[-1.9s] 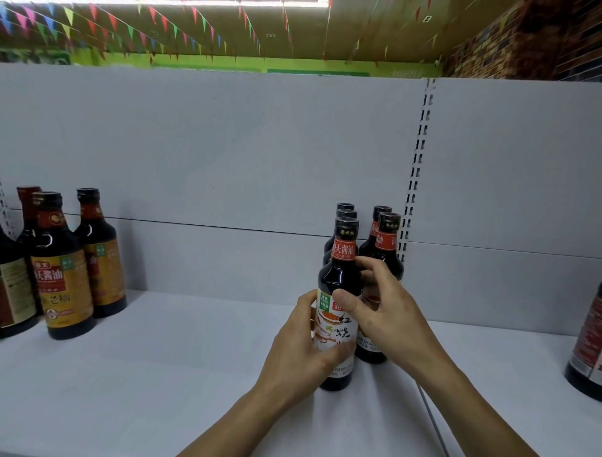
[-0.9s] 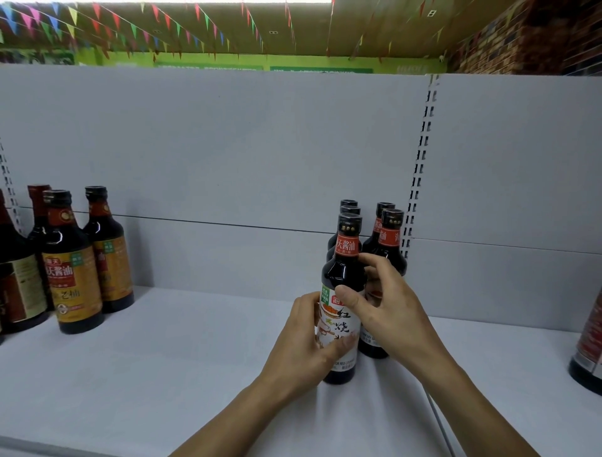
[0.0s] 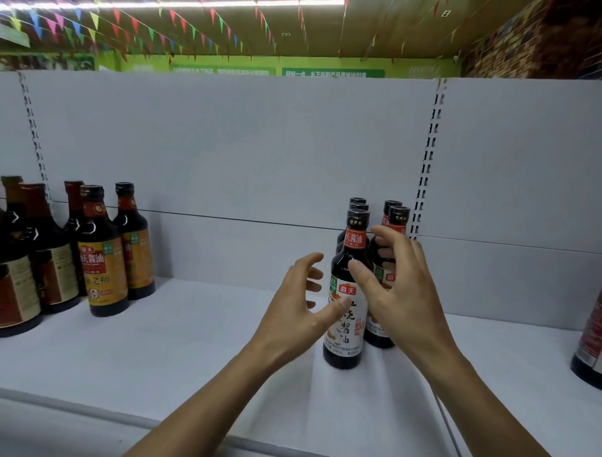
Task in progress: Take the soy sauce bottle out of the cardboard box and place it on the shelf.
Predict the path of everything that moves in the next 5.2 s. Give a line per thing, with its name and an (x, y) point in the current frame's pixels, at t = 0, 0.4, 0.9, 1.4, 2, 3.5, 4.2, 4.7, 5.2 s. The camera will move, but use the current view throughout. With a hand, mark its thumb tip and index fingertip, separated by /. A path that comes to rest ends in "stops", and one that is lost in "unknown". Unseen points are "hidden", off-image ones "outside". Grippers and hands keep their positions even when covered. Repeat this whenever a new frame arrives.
left hand: (346, 295)/(321, 248) (273, 289)/(248, 240) outside unknown
right hand: (354, 263)/(372, 227) (279, 269)/(290, 228) outside unknown

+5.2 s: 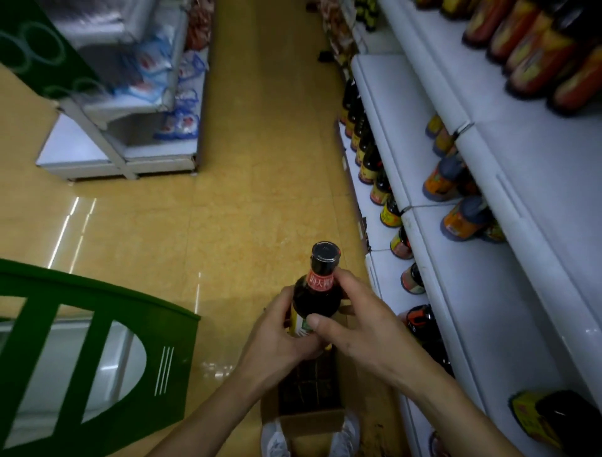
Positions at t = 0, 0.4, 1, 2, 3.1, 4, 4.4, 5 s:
dark soy sauce bottle with white label: (315, 306) (337, 221) hidden hidden hidden hidden hidden hidden
left hand: (323, 333)/(316, 291) (351, 258)/(345, 197) unknown
right hand: (309, 317)/(314, 264) (317, 222)/(344, 124) unknown

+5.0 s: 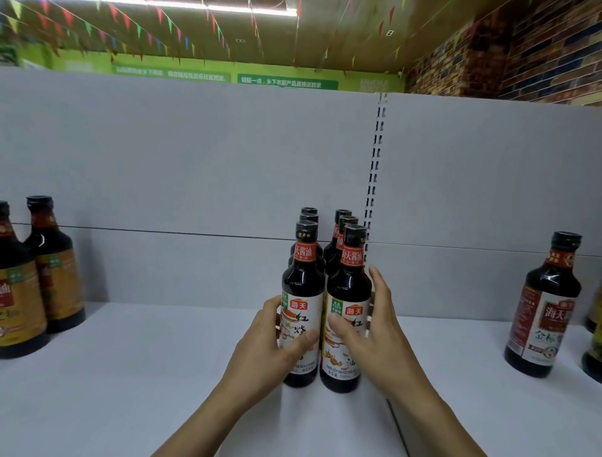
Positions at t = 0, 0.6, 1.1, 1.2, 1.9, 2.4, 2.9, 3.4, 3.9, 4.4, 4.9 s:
left hand: (316, 327)/(295, 294) (315, 330)/(298, 304) (318, 330)/(297, 300) (315, 324)/(297, 297) (276, 283)/(309, 304) (293, 291)/(311, 311) (283, 285)/(311, 304) (272, 267)/(279, 266) (237, 278)/(237, 253) outside unknown
right hand: (331, 315)/(369, 262) (334, 336)/(356, 291) (334, 336)/(354, 290) (339, 326)/(354, 287) (361, 284)/(329, 296) (357, 293)/(335, 307) (368, 282)/(334, 292) (373, 268)/(344, 272) (327, 274)/(350, 234) outside/(54, 314) unknown

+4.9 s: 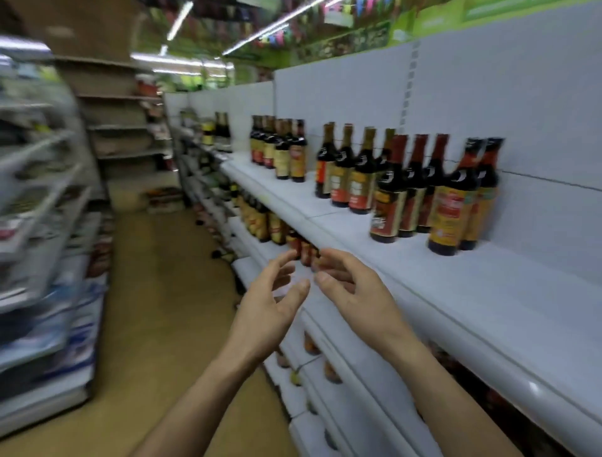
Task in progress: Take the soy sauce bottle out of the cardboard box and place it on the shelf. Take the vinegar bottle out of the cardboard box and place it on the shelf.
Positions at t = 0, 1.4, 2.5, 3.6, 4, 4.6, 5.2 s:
clear vinegar bottle with orange cap: hidden outside outside outside outside (263, 386) (502, 271)
left hand: (306, 275)/(297, 244) outside outside outside outside (285, 411)/(269, 371) (507, 301)/(470, 251)
right hand: (318, 270)/(319, 245) outside outside outside outside/(206, 452) (249, 335)/(255, 335) (509, 174)/(485, 175)

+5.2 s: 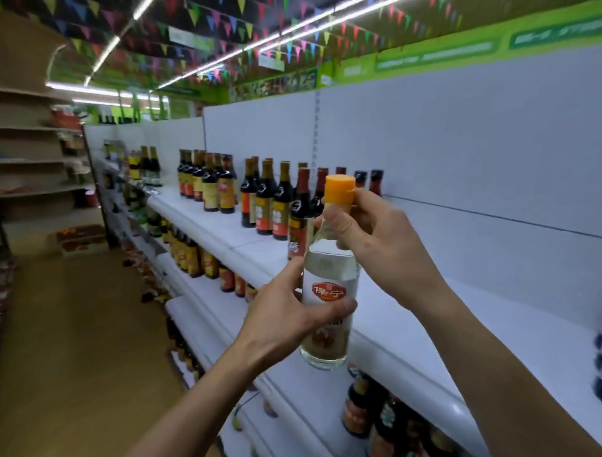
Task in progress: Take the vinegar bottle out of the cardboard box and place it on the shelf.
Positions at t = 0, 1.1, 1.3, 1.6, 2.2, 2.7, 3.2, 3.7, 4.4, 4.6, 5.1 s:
clear vinegar bottle with orange cap: (331, 278) (487, 270) (491, 267) (486, 262) (479, 252) (472, 250) (471, 249) (470, 247) (466, 244) stops
left hand: (353, 302)/(333, 265) (510, 283)/(488, 260) (511, 281)/(492, 260) (500, 278)/(485, 256) (470, 292)/(466, 257) (464, 288)/(453, 248) (458, 289)/(454, 253) (453, 292)/(452, 258) (461, 270)/(438, 235) (446, 251)/(421, 216) (290, 252)/(274, 223)
right hand: (324, 204)/(322, 205) (494, 246)/(502, 227) (498, 247)/(510, 228) (482, 258)/(505, 244) (463, 284)/(478, 276) (456, 284)/(469, 276) (455, 285)/(469, 275) (452, 284)/(469, 275) (463, 274)/(475, 255) (447, 250)/(458, 226) (294, 250)/(288, 226)

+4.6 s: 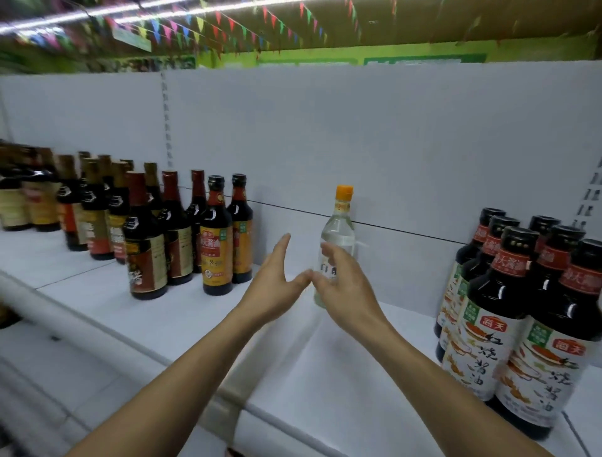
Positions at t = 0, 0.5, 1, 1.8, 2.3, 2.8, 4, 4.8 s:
left hand: (313, 267)/(287, 227) (86, 307)/(56, 262) outside outside outside outside outside outside
right hand: (312, 266)/(323, 237) (90, 304)/(82, 266) outside outside outside outside outside outside

